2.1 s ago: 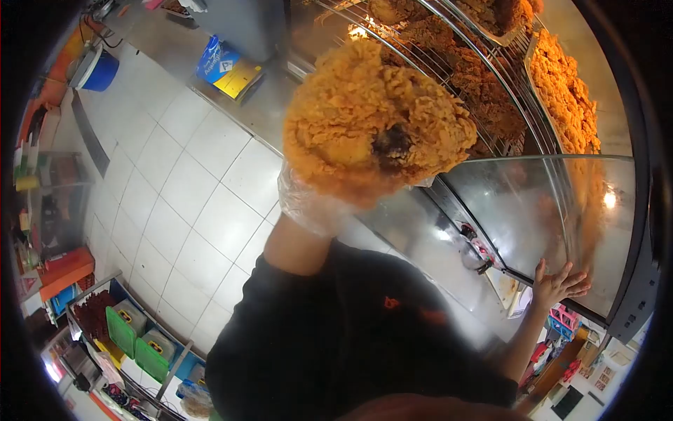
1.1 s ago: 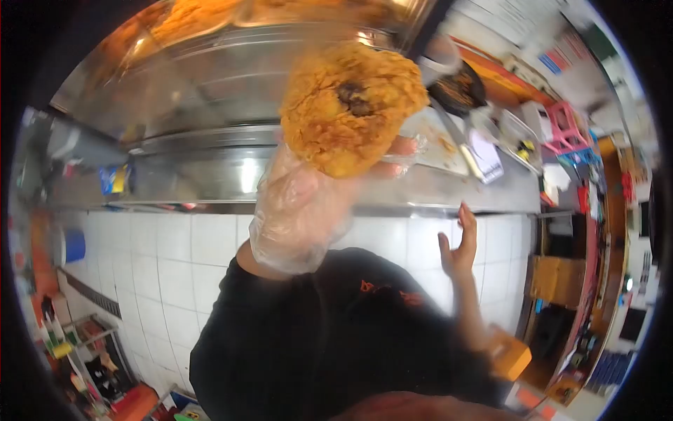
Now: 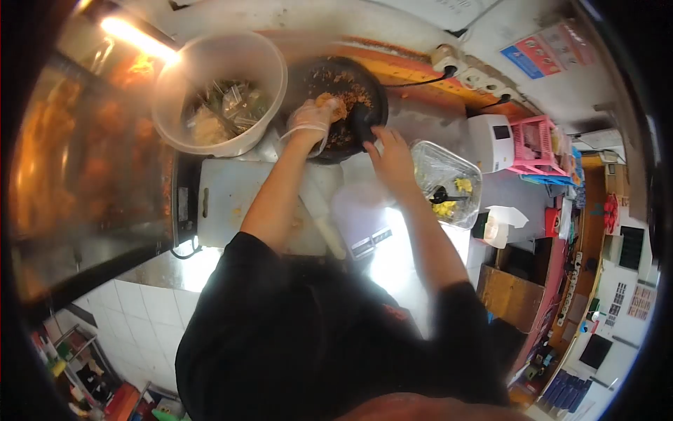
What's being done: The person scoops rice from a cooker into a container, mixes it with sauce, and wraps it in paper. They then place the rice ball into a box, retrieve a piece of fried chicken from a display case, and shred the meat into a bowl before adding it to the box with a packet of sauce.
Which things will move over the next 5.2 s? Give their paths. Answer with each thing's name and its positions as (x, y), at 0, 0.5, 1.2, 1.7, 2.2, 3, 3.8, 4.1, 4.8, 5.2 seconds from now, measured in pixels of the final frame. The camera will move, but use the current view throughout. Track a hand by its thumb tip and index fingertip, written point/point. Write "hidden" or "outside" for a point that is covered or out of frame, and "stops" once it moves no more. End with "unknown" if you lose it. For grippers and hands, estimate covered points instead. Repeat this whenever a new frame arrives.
fried chicken piece: (331, 106) (319, 99) (314, 111) (320, 115) (319, 115) (340, 103) (331, 88) (330, 90) (370, 143) (381, 180)
black stone pestle: (363, 121) (333, 92) (328, 96) (335, 102) (340, 102) (387, 131) (361, 127) (361, 127) hidden hidden
left hand: (329, 102)/(310, 104) (304, 118)/(296, 107) (306, 131)/(297, 113) (297, 124)/(301, 103) (302, 118)/(302, 108) (340, 108)/(338, 82) (324, 96)/(314, 84) (318, 93)/(306, 81) (381, 179)/(350, 134) (397, 211)/(385, 164)
right hand: (372, 152)/(381, 136) (334, 97)/(350, 88) (325, 89)/(337, 77) (332, 91)/(346, 77) (338, 98)/(354, 87) (382, 142)/(396, 128) (402, 180)/(413, 155) (417, 197)/(427, 179) (401, 219)/(405, 206) (386, 201)/(396, 192)

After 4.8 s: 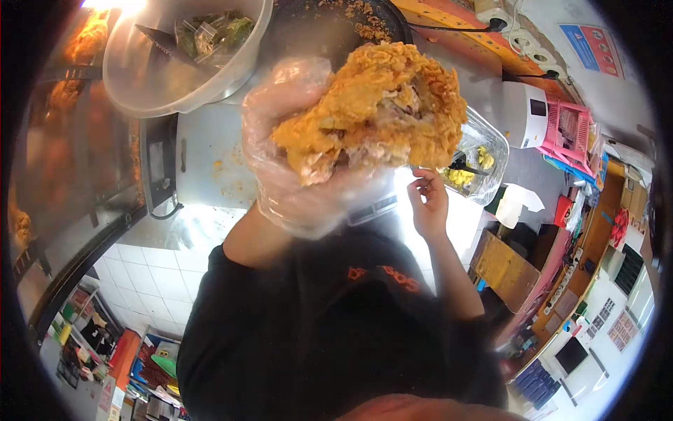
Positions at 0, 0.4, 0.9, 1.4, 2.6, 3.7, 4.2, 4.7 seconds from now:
fried chicken piece: (379, 111) (387, 160) (398, 226) (451, 304) (483, 308) (504, 294) (507, 255) (501, 200)
small translucent plastic bowl: hidden hidden (408, 214) (474, 321) (507, 337) (519, 320) (529, 274) (527, 222)
left hand: (388, 175)/(342, 92) (405, 224)/(398, 153) (394, 252)/(424, 220) (435, 367)/(472, 356) (527, 351)/(538, 331) (505, 347)/(525, 342) (551, 282)/(556, 281) (507, 220)/(513, 203)
right hand: (409, 188)/(417, 173) (395, 163)/(409, 153) (438, 252)/(447, 200) (510, 329)/(502, 281) (529, 332)/(523, 310) (523, 329)/(530, 302) (531, 287)/(530, 268) (519, 231)/(531, 225)

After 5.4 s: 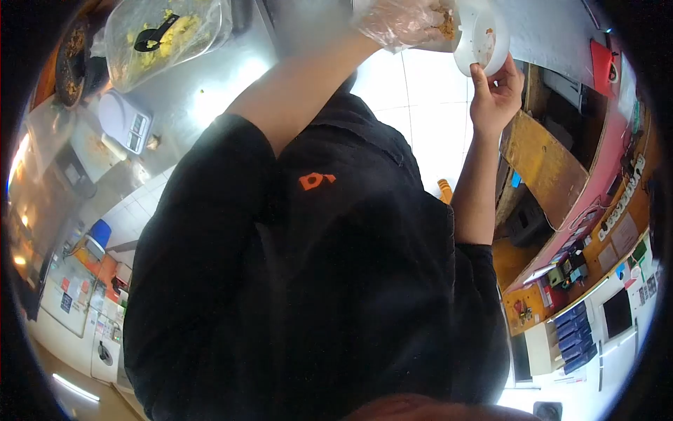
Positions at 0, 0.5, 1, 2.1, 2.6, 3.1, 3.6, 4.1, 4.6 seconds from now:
fried chicken piece: (442, 19) (429, 31) hidden (433, 13) stops
small translucent plastic bowl: (482, 38) (510, 67) (511, 122) (119, 105) (119, 92) stops
left hand: (448, 31)/(447, 17) (440, 31)/(444, 11) (383, 49)/(401, 34) (157, 148)/(157, 143) (129, 149)/(126, 145) (227, 47)/(212, 43) unknown
right hand: (471, 65)/(500, 51) (524, 104)/(529, 84) (580, 215)/(550, 113) (121, 103)/(125, 99) (200, 102)/(205, 86) (471, 77)/(470, 70) (453, 77)/(453, 68) (142, 82)/(141, 69) (104, 220)/(102, 215)

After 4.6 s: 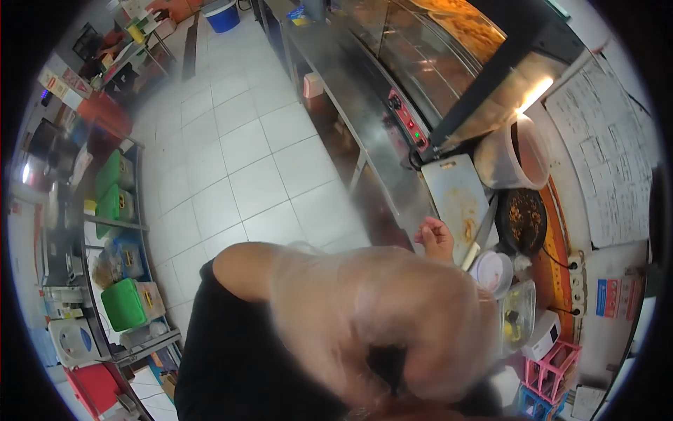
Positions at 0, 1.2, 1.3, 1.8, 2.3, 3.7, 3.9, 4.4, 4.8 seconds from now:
large translucent plastic tub: (513, 154) (513, 154) (513, 154) (513, 154) (513, 154) (509, 156) (508, 158) (503, 167) (514, 146)
green sauce packet: hidden hidden hidden hidden hidden (518, 153) (523, 165) (534, 202) (542, 239)
pale yellow sauce packet: hidden hidden hidden hidden hidden hidden hidden (505, 139) (529, 217)
left hand: (372, 369)/(408, 354) (325, 34)/(351, 63) (334, 43)/(356, 74) (342, 213)/(356, 230) (402, 311)/(437, 321) (489, 179)/(490, 178) (489, 182)/(494, 180) (484, 189)/(493, 183) (510, 178)/(516, 166)
right hand: (427, 225)/(426, 218) (339, 76)/(352, 76) (339, 90)/(351, 95) (362, 276)/(337, 265) (248, 343)/(253, 335) (521, 153)/(521, 142) (489, 146)/(486, 147) (500, 153)/(501, 153) (531, 224)/(534, 233)

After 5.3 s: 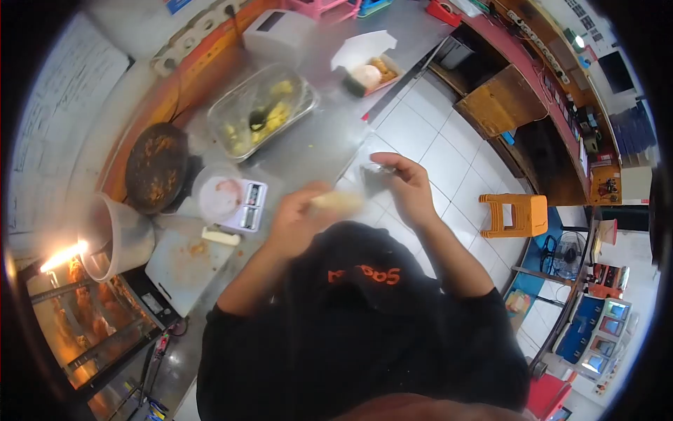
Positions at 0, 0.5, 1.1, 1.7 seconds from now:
green sauce packet: (375, 177) (455, 142) hidden hidden
pale yellow sauce packet: (336, 202) (450, 131) hidden hidden
left hand: (331, 204)/(336, 188) (453, 136)/(450, 129) (361, 78)/(350, 70) (455, 51)/(450, 51)
right hand: (380, 178)/(372, 162) (484, 159)/(481, 139) (480, 108)/(478, 106) (488, 99)/(480, 103)

